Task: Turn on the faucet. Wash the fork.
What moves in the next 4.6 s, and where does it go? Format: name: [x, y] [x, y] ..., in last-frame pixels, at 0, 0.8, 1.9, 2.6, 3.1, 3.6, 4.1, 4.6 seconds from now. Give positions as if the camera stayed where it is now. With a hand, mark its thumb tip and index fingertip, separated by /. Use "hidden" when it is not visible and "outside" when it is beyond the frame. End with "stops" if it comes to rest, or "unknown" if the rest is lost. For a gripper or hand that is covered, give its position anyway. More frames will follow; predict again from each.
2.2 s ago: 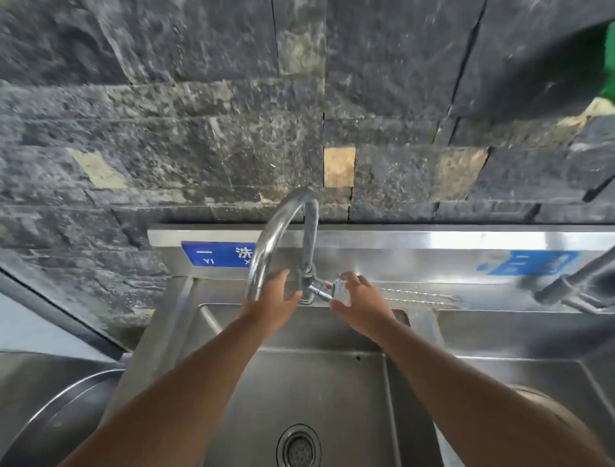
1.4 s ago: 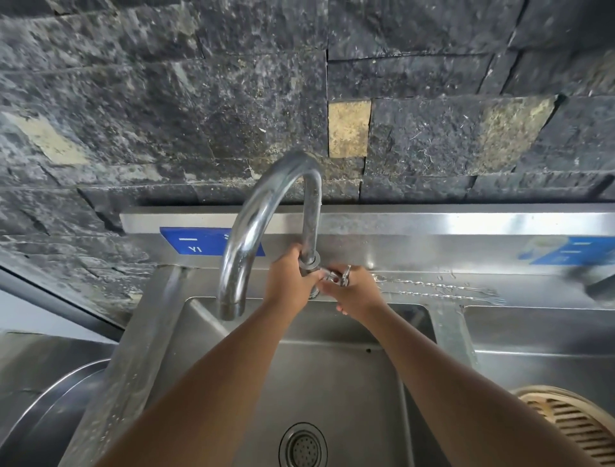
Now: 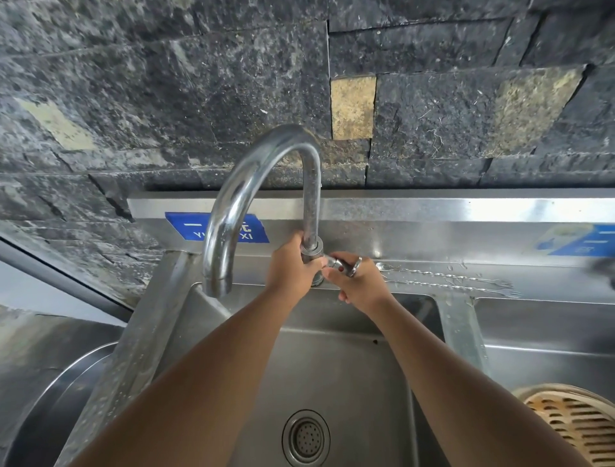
long twisted metal fork: [444, 286] [444, 286] [444, 286] [431, 288] [431, 296] [325, 406] [230, 466] outside
left hand: [326, 260]/[315, 244] [325, 259]/[315, 242] [332, 302]/[316, 283] [368, 329]/[367, 280] [359, 326]/[366, 281] [308, 359]/[310, 364] [250, 377]/[255, 396] [215, 416]/[221, 438]
right hand: [323, 267]/[321, 264] [322, 268]/[322, 268] [366, 294]/[372, 267] [439, 287]/[426, 279] [427, 296]/[413, 288] [313, 377]/[304, 382] [246, 416]/[234, 437] [224, 414]/[222, 397]

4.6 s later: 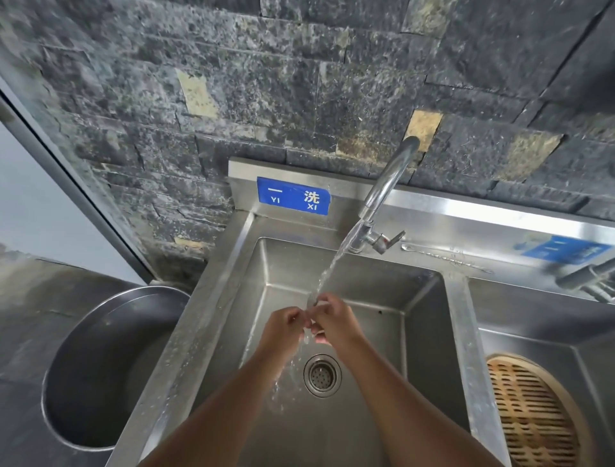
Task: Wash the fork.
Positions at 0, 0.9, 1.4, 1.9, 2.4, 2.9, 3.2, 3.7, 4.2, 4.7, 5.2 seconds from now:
long twisted metal fork: [296, 351] [284, 368] [294, 375] [300, 340] [325, 283] [323, 283] [328, 273] [329, 268] [301, 332] [299, 340] [310, 326]
left hand: [303, 317]/[310, 329] [314, 321]/[313, 329] [314, 324]/[320, 330] [317, 296]/[326, 305] [314, 298]/[321, 313] [307, 311]/[312, 327] [305, 316]/[313, 332] [317, 300]/[328, 301] [311, 300]/[322, 307] [308, 307]/[319, 314] [320, 290]/[331, 299]
right hand: [311, 315]/[309, 305] [312, 305]/[311, 295] [331, 283]/[316, 305] [320, 279]/[315, 284] [349, 250]/[344, 259] [351, 216]/[340, 225] [361, 210]/[351, 212] [360, 204]/[350, 207] [317, 279]/[318, 282] [318, 269]/[322, 277] [325, 277]/[331, 257]

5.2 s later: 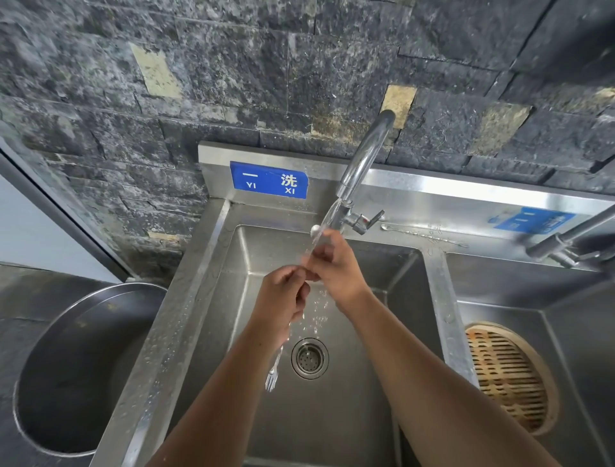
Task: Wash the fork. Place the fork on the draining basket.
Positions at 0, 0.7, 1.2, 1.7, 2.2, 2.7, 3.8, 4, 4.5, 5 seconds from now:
long twisted metal fork: [293, 310] [282, 330] [303, 331] [444, 307] [457, 299] [455, 301] stops
long twisted metal fork: [424, 236] [424, 236] [424, 236] [424, 236] [424, 236] [424, 236] [424, 236] [424, 236] [421, 234] [433, 271]
left hand: [301, 273]/[313, 281] [296, 301]/[298, 306] [312, 296]/[321, 301] [437, 308]/[439, 304] [455, 317]/[452, 315] [455, 314]/[448, 315] [448, 305]/[440, 305] [425, 269]/[417, 253] [400, 277]/[392, 236] [408, 271]/[397, 263]
right hand: [306, 261]/[311, 240] [300, 262]/[295, 254] [332, 243]/[318, 249] [435, 246]/[441, 247] [445, 258]/[446, 268] [439, 254]/[448, 259] [452, 248]/[455, 254] [445, 234]/[440, 236] [437, 236]/[426, 229] [445, 277]/[441, 275]

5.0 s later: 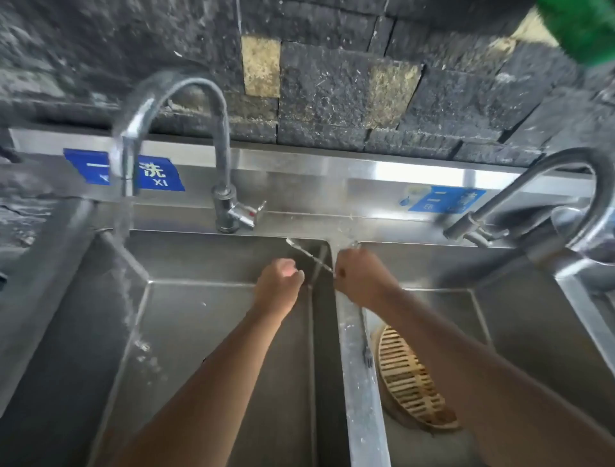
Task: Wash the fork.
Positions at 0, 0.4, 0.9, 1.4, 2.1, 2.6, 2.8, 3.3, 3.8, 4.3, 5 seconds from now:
long twisted metal fork: [330, 269] [204, 369] [131, 391] [113, 387] [117, 383] [121, 389] [121, 385] [126, 323] [133, 308] [131, 291] [141, 274]
left hand: [298, 272]/[291, 262] [192, 329]/[205, 329] [137, 348]/[146, 349] [121, 337]/[129, 344] [123, 340]/[121, 348] [127, 339]/[132, 346] [124, 330]/[127, 343] [126, 268]/[127, 295] [126, 277]/[123, 306] [110, 306]/[103, 339] [120, 326]/[111, 338]
right hand: [341, 275]/[339, 272] [199, 363]/[188, 365] [141, 313]/[138, 287] [126, 291]/[116, 291] [127, 302]/[122, 297] [133, 297]/[132, 312] [136, 276]/[115, 316] [147, 242]/[130, 257] [148, 224]/[131, 246] [159, 211]/[139, 223] [170, 196]/[137, 197]

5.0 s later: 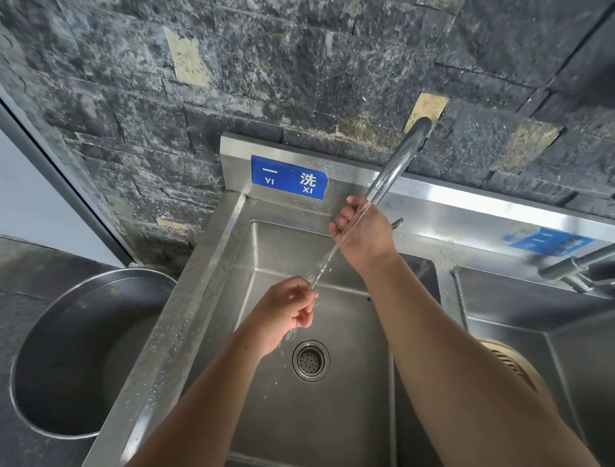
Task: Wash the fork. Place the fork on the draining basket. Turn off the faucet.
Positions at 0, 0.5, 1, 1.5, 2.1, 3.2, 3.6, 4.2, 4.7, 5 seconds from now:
long twisted metal fork: [328, 260] [302, 318] [294, 328] [319, 334] [460, 322] [441, 312] [443, 311] [442, 290] stops
left hand: [316, 296]/[312, 303] [285, 369]/[295, 353] [296, 321]/[309, 319] [323, 329]/[337, 320] [469, 331]/[464, 324] [449, 315]/[443, 310] [451, 316]/[441, 310] [367, 226]/[354, 210] [368, 215]/[370, 205] [366, 217]/[367, 204]
right hand: [359, 205]/[348, 203] [319, 271]/[315, 256] [315, 256]/[304, 257] [345, 267]/[332, 265] [465, 268]/[468, 267] [441, 267]/[440, 264] [443, 263]/[440, 260] [387, 236]/[394, 217] [370, 232]/[376, 224] [370, 232]/[376, 225]

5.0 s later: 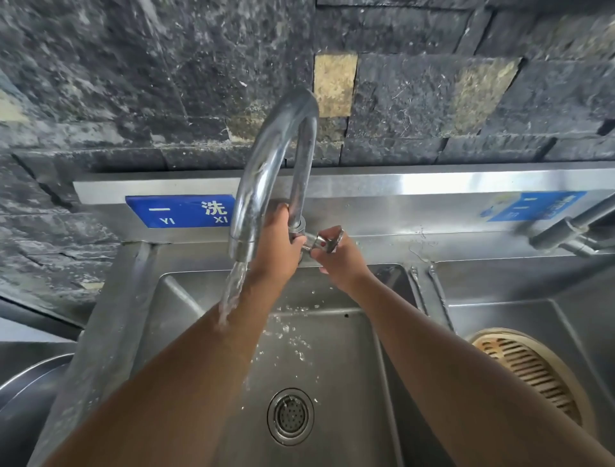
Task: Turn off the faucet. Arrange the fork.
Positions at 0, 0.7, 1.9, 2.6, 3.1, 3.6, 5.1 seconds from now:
long twisted metal fork: [445, 310] [445, 310] [445, 310] [445, 310] [445, 310] [445, 310] [454, 339]
left hand: [300, 237]/[293, 223] [302, 236]/[293, 218] [302, 236]/[292, 219] [302, 235]/[291, 220] [305, 251]/[288, 219] [412, 336]/[391, 324] [483, 415]/[433, 391]
right hand: [313, 252]/[318, 241] [313, 251]/[319, 238] [312, 247]/[320, 240] [311, 248]/[320, 240] [316, 263]/[332, 236] [471, 300]/[461, 310] [459, 342]/[470, 347]

